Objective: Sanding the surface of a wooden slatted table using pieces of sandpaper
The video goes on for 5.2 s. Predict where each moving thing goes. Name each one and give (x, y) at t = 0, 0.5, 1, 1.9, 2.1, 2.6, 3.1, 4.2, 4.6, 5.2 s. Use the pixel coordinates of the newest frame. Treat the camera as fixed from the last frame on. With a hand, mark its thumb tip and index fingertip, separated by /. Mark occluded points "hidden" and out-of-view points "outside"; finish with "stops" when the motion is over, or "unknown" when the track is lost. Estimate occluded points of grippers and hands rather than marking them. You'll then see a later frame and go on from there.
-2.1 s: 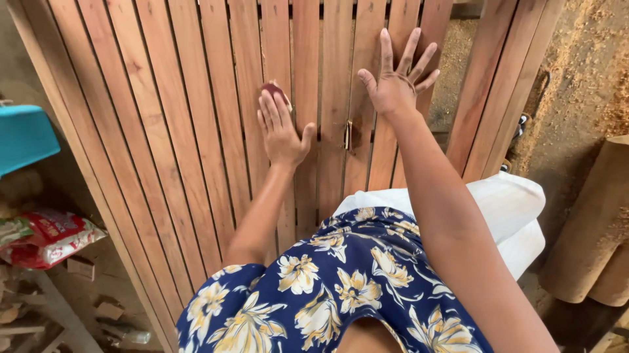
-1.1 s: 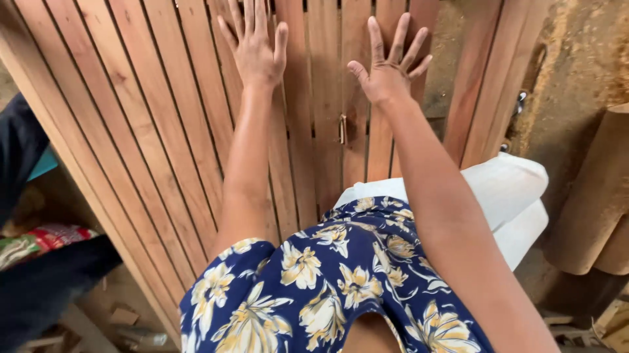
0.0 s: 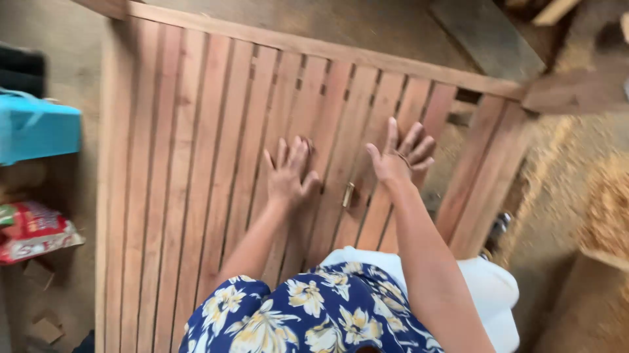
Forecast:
small reddish-brown sandpaper piece: (305, 146) (328, 119) (337, 135) (352, 163) (379, 99) hidden hidden hidden hidden hidden
left hand: (318, 173)/(308, 143) (326, 132)/(327, 115) unknown
right hand: (372, 144)/(397, 121) (371, 144)/(394, 120) (370, 147)/(393, 122) (372, 150)/(395, 126) (373, 151)/(394, 127) (359, 155)/(370, 128) (371, 137)/(383, 111) (408, 116)/(442, 93) (398, 130)/(430, 107) (380, 137)/(386, 111)

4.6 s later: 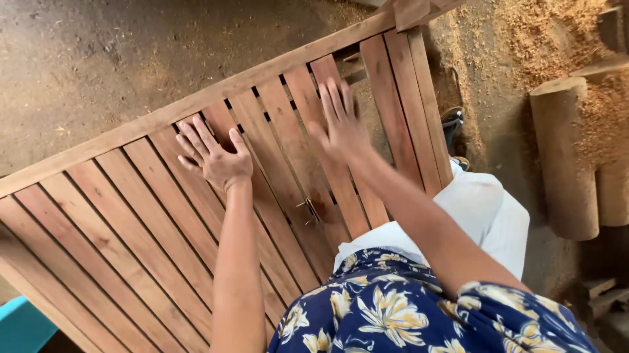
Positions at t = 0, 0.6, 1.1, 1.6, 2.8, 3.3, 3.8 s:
small reddish-brown sandpaper piece: hidden hidden (304, 130) (327, 135) hidden (255, 150) (252, 160)
left hand: (234, 131)/(194, 121) (235, 132)/(195, 121) (234, 132)/(195, 121) (235, 131)/(196, 121) (231, 132)/(192, 122) (224, 139)/(186, 133) (252, 267)/(227, 283)
right hand: (311, 129)/(323, 90) (302, 145)/(289, 120) (305, 161)/(312, 134) (326, 144)/(338, 120) (271, 152)/(267, 150) (268, 156)/(249, 155) (257, 163)/(241, 158)

